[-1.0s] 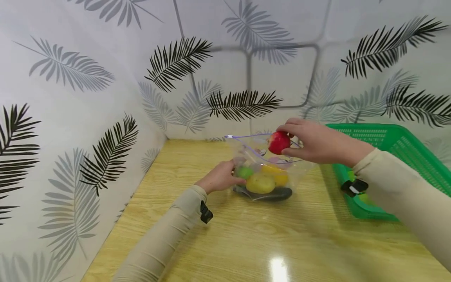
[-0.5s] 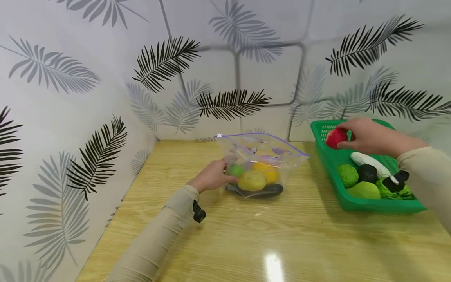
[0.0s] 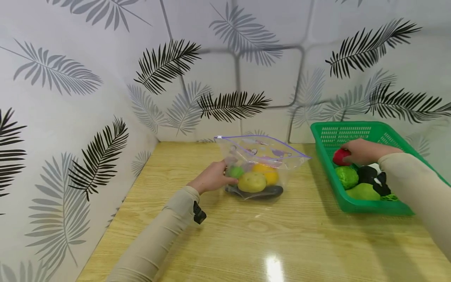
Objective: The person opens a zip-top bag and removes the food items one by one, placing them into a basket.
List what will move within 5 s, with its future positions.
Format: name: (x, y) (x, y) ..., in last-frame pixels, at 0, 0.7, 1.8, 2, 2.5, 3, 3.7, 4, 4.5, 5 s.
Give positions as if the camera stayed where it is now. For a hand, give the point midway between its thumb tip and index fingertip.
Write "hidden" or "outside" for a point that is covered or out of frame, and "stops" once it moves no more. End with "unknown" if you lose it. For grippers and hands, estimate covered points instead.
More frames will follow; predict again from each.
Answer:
yellow potato: (252, 183) (252, 183) (252, 183) (252, 183) (254, 181) (260, 166) (328, 139) (346, 146) (342, 158) (345, 162)
right hand: (334, 154) (302, 142) (256, 168) (254, 170) (255, 172) (255, 165) (317, 137) (335, 143) (330, 153) (314, 141)

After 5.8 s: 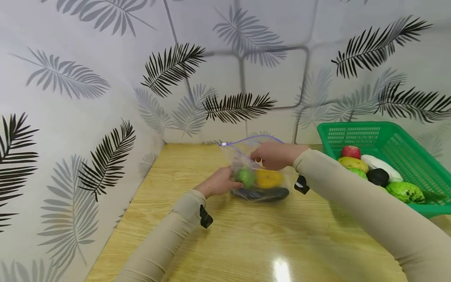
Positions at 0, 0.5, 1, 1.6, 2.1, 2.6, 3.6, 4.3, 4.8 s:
round green mottled fruit: (246, 177) (246, 177) (245, 177) (247, 165) (257, 151) (312, 121) hidden (337, 149) (337, 149)
left hand: (243, 173) (242, 174) (239, 172) (239, 171) (239, 176) (240, 182) (241, 184) (241, 178) (239, 176)
right hand: (256, 161) (250, 170) (246, 171) (249, 165) (257, 150) (309, 122) unknown

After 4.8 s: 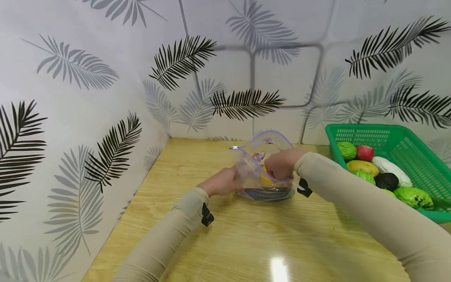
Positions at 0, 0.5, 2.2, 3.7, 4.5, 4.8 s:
long dark eggplant: (266, 193) (268, 193) (295, 154) (413, 175) stops
right hand: (279, 171) (279, 180) (304, 152) (379, 159) (267, 157) (265, 166)

